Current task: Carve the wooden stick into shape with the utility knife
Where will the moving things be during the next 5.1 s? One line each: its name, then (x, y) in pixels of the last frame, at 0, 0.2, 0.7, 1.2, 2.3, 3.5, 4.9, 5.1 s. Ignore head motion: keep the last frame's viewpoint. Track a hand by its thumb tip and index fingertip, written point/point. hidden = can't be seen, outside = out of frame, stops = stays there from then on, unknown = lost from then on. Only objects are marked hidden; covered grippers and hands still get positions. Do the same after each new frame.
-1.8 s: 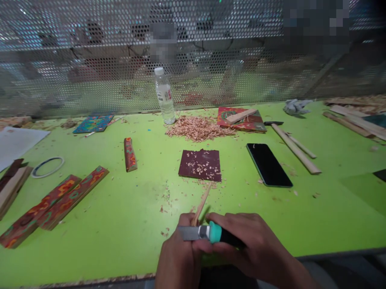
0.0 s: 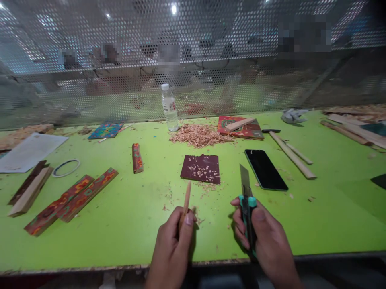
tapered wooden stick: (184, 217) (176, 212) (177, 206) (183, 202) (189, 212) (191, 210) stops
black and teal utility knife: (248, 210) (246, 208) (244, 208) (243, 207) (212, 227) (211, 222) stops
left hand: (192, 211)/(196, 226) (175, 203)/(186, 212) (180, 205)/(185, 205) (188, 208)/(190, 199) (198, 223)/(201, 225) (196, 218)/(198, 218) (196, 218)/(199, 218) (195, 217)/(199, 221)
right hand: (249, 204)/(231, 205) (248, 202)/(230, 203) (244, 200)/(227, 202) (241, 199)/(227, 202) (208, 237)/(201, 217) (209, 229)/(204, 208) stops

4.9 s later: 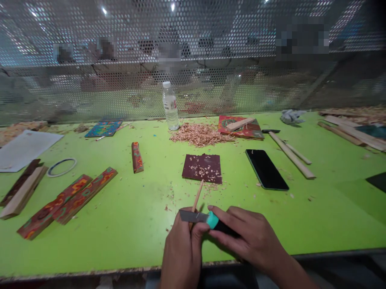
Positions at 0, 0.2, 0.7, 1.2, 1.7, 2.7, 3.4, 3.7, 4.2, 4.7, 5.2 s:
tapered wooden stick: (194, 211) (194, 211) (193, 213) (192, 216) (193, 219) (194, 218) (192, 216) (192, 218) (185, 215) (186, 219) (187, 219)
black and teal utility knife: (217, 222) (217, 222) (236, 208) (223, 217) (219, 223) (220, 221) (243, 200) (215, 198) (234, 191) (239, 193) (235, 197)
left hand: (199, 219)/(202, 218) (198, 218)/(202, 222) (201, 215)/(199, 229) (202, 221)/(200, 220) (204, 220)/(202, 225) (203, 221)/(200, 228) (207, 223)/(202, 223) (207, 225)/(201, 223) (194, 210)/(197, 229) (197, 213)/(187, 197) (197, 214)/(202, 215)
right hand: (214, 230)/(207, 210) (214, 229)/(208, 208) (231, 211)/(229, 189) (219, 223)/(214, 205) (216, 230)/(210, 210) (216, 228)/(210, 208) (220, 202)/(217, 196) (195, 198)/(196, 205) (212, 190)/(217, 198) (219, 190)/(223, 198) (228, 194)/(219, 195)

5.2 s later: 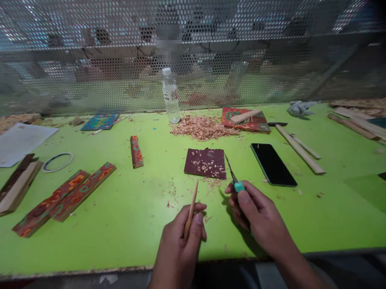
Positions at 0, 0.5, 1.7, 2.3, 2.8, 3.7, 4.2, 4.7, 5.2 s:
black and teal utility knife: (241, 194) (218, 221) (218, 219) (237, 204) (235, 202) (234, 203) (223, 212) (223, 219) (223, 218)
left hand: (201, 212)/(205, 212) (207, 219)/(206, 228) (204, 218)/(206, 226) (204, 210)/(200, 222) (209, 215)/(202, 220) (207, 214)/(202, 224) (209, 213)/(205, 219) (205, 216)/(208, 225) (204, 213)/(204, 228)
right hand: (234, 191)/(223, 191) (214, 229)/(208, 206) (215, 227)/(208, 205) (228, 208)/(225, 190) (228, 205)/(225, 190) (227, 206)/(225, 191) (219, 217)/(214, 200) (217, 225)/(211, 203) (217, 223)/(213, 201)

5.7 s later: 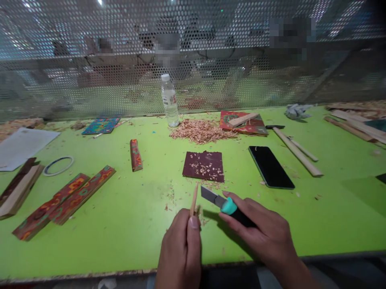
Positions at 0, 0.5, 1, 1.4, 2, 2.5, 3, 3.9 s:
tapered wooden stick: (191, 220) (193, 221) (193, 222) (192, 222) (184, 225) (182, 226) (189, 218) (232, 214)
black and teal utility knife: (233, 210) (219, 226) (221, 222) (239, 207) (233, 206) (230, 206) (232, 205) (235, 192)
left hand: (195, 215)/(201, 232) (206, 224)/(205, 234) (205, 217)/(207, 225) (200, 215)/(198, 234) (189, 213)/(192, 223) (190, 218)/(189, 218) (195, 214)/(201, 208) (252, 219)/(247, 192)
right hand: (226, 214)/(223, 195) (213, 235)/(207, 210) (216, 227)/(210, 204) (229, 210)/(226, 191) (224, 209)/(222, 194) (223, 209)/(221, 195) (224, 206)/(221, 194) (234, 203)/(223, 184)

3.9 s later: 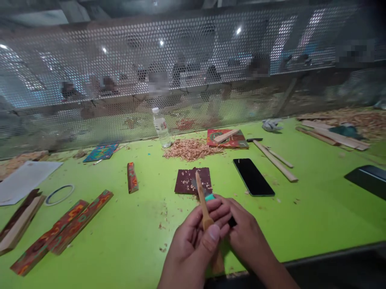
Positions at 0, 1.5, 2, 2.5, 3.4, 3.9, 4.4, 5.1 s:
tapered wooden stick: (207, 221) hidden hidden (171, 220) (189, 186) (186, 190) (168, 191) (168, 192)
black and teal utility knife: (217, 204) (218, 216) (218, 216) (218, 216) (218, 216) (218, 216) (212, 212) (210, 196)
right hand: (222, 215)/(211, 198) (261, 186)/(261, 183) (253, 170)/(253, 166) (184, 245)/(187, 237) (189, 200)/(188, 192) (188, 209)/(188, 203) (200, 218)/(201, 204) (196, 180)/(195, 184)

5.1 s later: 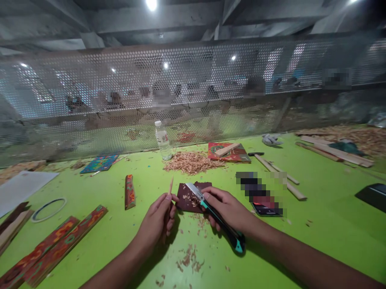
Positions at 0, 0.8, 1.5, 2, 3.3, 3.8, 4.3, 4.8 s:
tapered wooden stick: (168, 209) (172, 211) (177, 207) (183, 207) (185, 210) (187, 211) (179, 214) (180, 215)
black and teal utility knife: (214, 215) (205, 198) (205, 192) (205, 200) (204, 205) (205, 209) (207, 197) (202, 215)
left hand: (173, 192)/(177, 201) (181, 198)/(181, 205) (180, 198)/(183, 198) (178, 198)/(179, 199) (179, 199)/(181, 200) (182, 203)/(185, 202) (185, 210)/(190, 215) (193, 216)/(192, 224)
right hand: (199, 195)/(197, 200) (196, 202)/(190, 195) (200, 194)/(195, 190) (197, 207)/(196, 203) (197, 229)/(199, 217) (196, 222)/(193, 217) (204, 199)/(205, 202) (202, 206)/(212, 231)

